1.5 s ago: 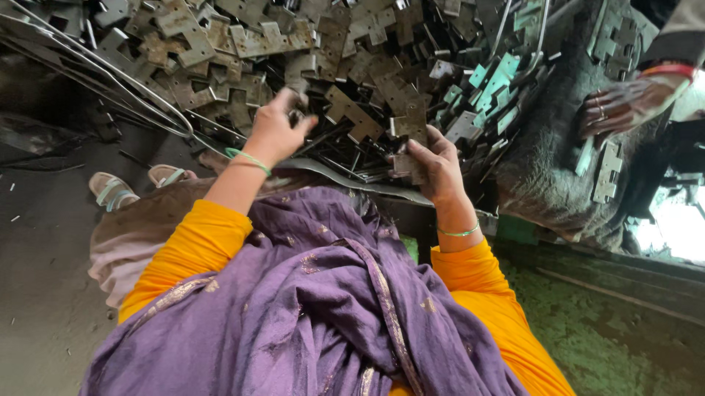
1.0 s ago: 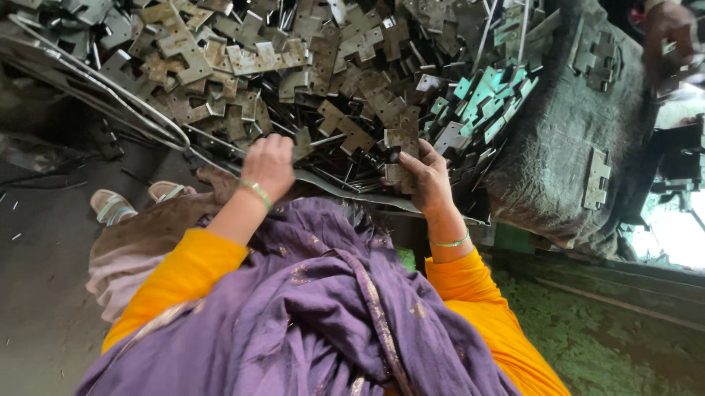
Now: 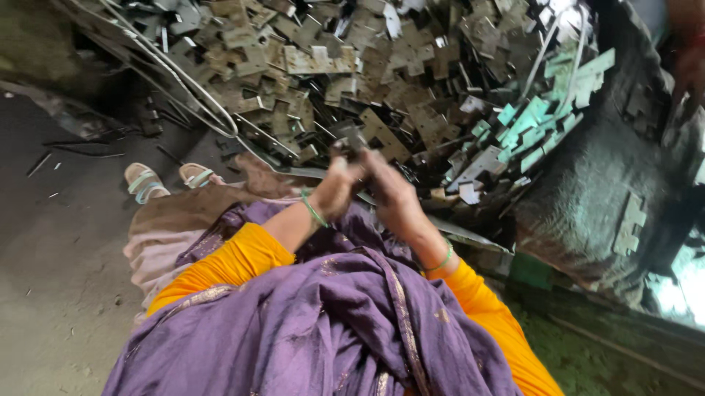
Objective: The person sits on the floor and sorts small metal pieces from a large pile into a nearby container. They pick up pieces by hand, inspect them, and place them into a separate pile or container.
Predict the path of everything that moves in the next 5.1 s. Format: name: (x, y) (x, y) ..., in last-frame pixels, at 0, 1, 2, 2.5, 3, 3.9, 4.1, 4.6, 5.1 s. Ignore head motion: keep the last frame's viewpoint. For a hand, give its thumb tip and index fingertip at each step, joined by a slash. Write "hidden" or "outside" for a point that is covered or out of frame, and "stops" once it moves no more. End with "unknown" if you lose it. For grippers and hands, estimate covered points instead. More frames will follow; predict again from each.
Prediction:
notched steel hinge leaf: (352, 146) (631, 188) (611, 206) hidden hidden hidden hidden hidden hidden
notched steel hinge leaf: (347, 146) (630, 187) (607, 206) hidden hidden hidden hidden hidden hidden
shiny steel hinge leaf: hidden (323, 113) (328, 139) (309, 140) (354, 170) (485, 161) (604, 166) (610, 208) (610, 208)
brownish steel hinge leaf: (384, 134) (384, 134) (400, 149) (409, 158) (360, 171) (491, 162) (606, 167) (613, 208) (613, 208)
notched steel hinge leaf: hidden hidden hidden hidden hidden (393, 137) (362, 165) (333, 135) (305, 132)
left hand: (362, 153)/(366, 139) (299, 115)/(298, 111) (332, 137)/(330, 137) (322, 116)/(330, 108) (380, 173)/(374, 161) (365, 132)/(376, 119) (351, 154)/(354, 144) (310, 167)/(323, 128) (303, 139)/(310, 130)
right hand: (377, 186)/(376, 153) (616, 200)/(628, 181) (393, 148)/(390, 130) (415, 169)/(420, 144) (380, 196)/(375, 162) (498, 186)/(502, 163) (585, 190)/(610, 175) (547, 179)/(550, 158) (420, 128)/(426, 98)

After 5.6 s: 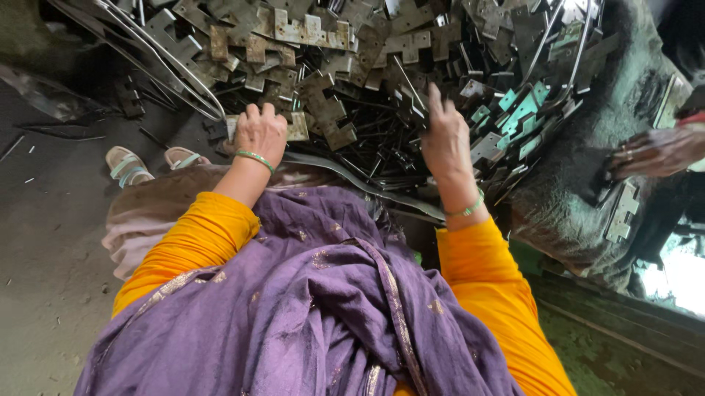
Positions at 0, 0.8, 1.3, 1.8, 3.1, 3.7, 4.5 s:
notched steel hinge leaf: (268, 128) (242, 109) (336, 141) (467, 153) (597, 194) stops
notched steel hinge leaf: (423, 112) (416, 147) (370, 133) (470, 153) (601, 194) stops
notched steel hinge leaf: hidden hidden hidden hidden (317, 133) (333, 151) (313, 165)
left hand: (275, 125)/(273, 125) (228, 92)/(244, 89) (323, 123)/(349, 119) (363, 175)/(376, 131) (288, 98)/(338, 107) (328, 153)/(349, 136) (333, 156)/(337, 153)
right hand: (430, 133)/(434, 85) (425, 142)/(418, 130) (381, 169)/(381, 125) (476, 169)/(477, 149) (368, 116)/(375, 92) (346, 150)/(347, 141) (316, 90)/(301, 49)

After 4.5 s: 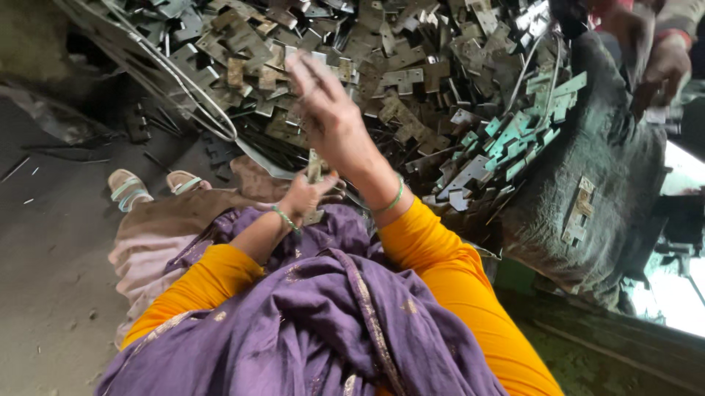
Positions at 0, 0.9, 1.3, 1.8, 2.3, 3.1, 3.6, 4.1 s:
notched steel hinge leaf: (315, 181) (370, 143) (353, 123) (360, 174) (416, 176) (622, 194) (618, 208) (618, 208)
dark steel hinge leaf: hidden (460, 126) (453, 155) (366, 176) (419, 177) (624, 195) (620, 208) (620, 208)
notched steel hinge leaf: hidden hidden hidden hidden hidden (327, 133) (336, 124) (339, 161)
left hand: (334, 174)/(337, 172) (378, 143)/(378, 141) (373, 118)/(374, 111) (351, 158)/(373, 159) (345, 157)/(350, 149) (310, 151)/(310, 120) (330, 140)/(336, 137) (341, 163)/(340, 165)
right hand: (320, 112)/(307, 76) (465, 139)/(472, 126) (446, 177)/(449, 159) (379, 198)/(370, 176) (422, 194)/(419, 177) (594, 218)/(621, 200) (521, 172)/(527, 152) (445, 151)/(439, 149)

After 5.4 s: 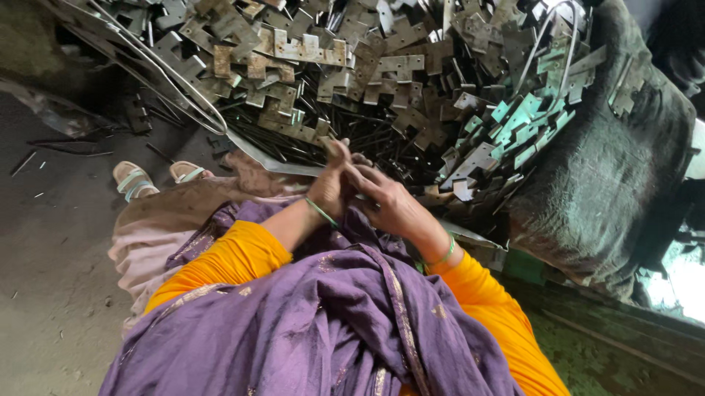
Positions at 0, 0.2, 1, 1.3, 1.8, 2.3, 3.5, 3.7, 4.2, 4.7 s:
notched steel hinge leaf: (339, 160) (386, 151) (592, 186) (592, 186) (592, 186) (592, 186) hidden hidden hidden hidden
notched steel hinge leaf: (348, 167) (393, 151) (595, 187) (595, 187) (595, 187) (595, 187) hidden hidden hidden hidden
notched steel hinge leaf: hidden hidden (316, 126) (319, 121) (331, 136) (349, 131) (615, 182) (595, 168) (586, 187) (586, 187)
notched steel hinge leaf: hidden hidden hidden (408, 125) (407, 123) (429, 142) (617, 182) (597, 168) (591, 188) (591, 188)
notched steel hinge leaf: hidden hidden hidden hidden hidden (271, 102) (271, 100) (277, 100) (312, 112) (303, 114)
left hand: (343, 147)/(354, 141) (373, 174)/(365, 141) (325, 132)/(329, 128) (301, 103)/(318, 91) (330, 133)/(330, 132) (339, 123)/(348, 120) (297, 120)/(287, 100) (304, 121)/(288, 97) (297, 91)/(300, 90) (298, 115)/(298, 102)
right hand: (362, 196)/(348, 166) (406, 176)/(409, 145) (548, 167)/(562, 147) (399, 140)/(413, 110) (397, 140)/(416, 115) (431, 131)/(433, 124) (603, 182)/(624, 167) (583, 180)/(602, 159) (382, 97)/(380, 65) (379, 100)/(383, 74)

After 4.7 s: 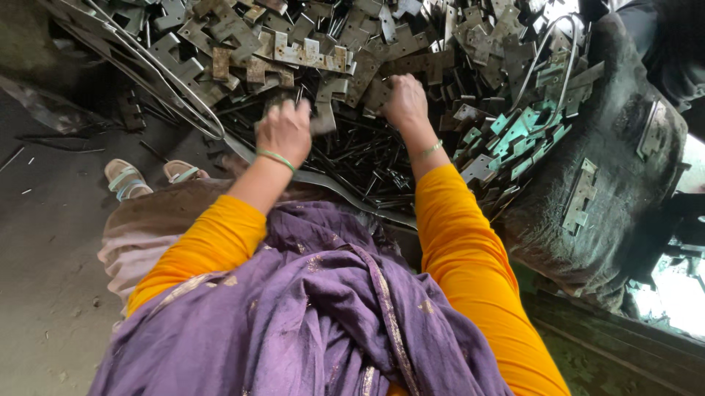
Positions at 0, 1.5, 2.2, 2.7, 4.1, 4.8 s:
notched steel hinge leaf: (308, 117) (274, 135) (440, 146) (590, 194) hidden hidden
brownish steel hinge leaf: (380, 95) (384, 154) (445, 145) (594, 194) hidden hidden
notched steel hinge leaf: hidden hidden hidden hidden (286, 103) (327, 168)
dark steel hinge leaf: hidden hidden hidden hidden (367, 123) (374, 156)
left hand: (303, 117)/(303, 105) (286, 119)/(290, 103) (310, 149)/(309, 124) (289, 130)/(295, 117) (277, 118)/(262, 93) (294, 139)/(335, 136)
right hand: (382, 107)/(387, 81) (389, 175)/(388, 142) (454, 178)/(459, 155) (578, 204)/(604, 176) (368, 130)/(366, 122) (380, 180)/(379, 146)

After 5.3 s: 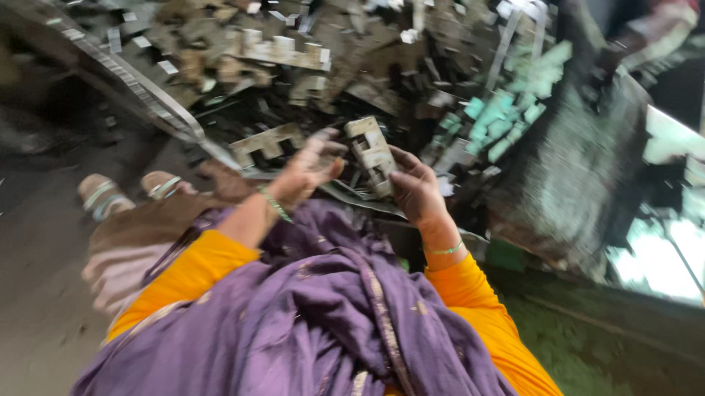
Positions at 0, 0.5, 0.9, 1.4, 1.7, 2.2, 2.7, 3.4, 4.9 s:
notched steel hinge leaf: (369, 156) (582, 162) (556, 171) (556, 171) hidden hidden hidden hidden hidden
dark steel hinge leaf: (374, 156) (585, 162) (559, 171) (559, 171) hidden hidden hidden hidden hidden
pale steel hinge leaf: (266, 143) (240, 129) (218, 116) (276, 150) (280, 154) (291, 144) (388, 139) (569, 170) (569, 170)
notched steel hinge leaf: hidden hidden hidden (371, 73) (383, 92) (346, 133) (387, 128) (573, 171) (573, 171)
notched steel hinge leaf: hidden hidden hidden hidden hidden hidden hidden (252, 43) (261, 136)
left hand: (325, 150)/(333, 143) (271, 136)/(275, 127) (226, 98)/(232, 87) (291, 148)/(293, 145) (296, 156)/(296, 156) (287, 125)/(302, 112) (318, 123)/(304, 84) (246, 51)/(255, 43) (288, 140)/(288, 115)
right hand: (391, 174)/(385, 144) (566, 173)/(600, 146) (456, 113)/(470, 83) (374, 71)/(370, 54) (390, 94)/(391, 80) (352, 143)/(350, 116) (406, 149)/(407, 122) (510, 138)/(513, 114) (402, 149)/(397, 123)

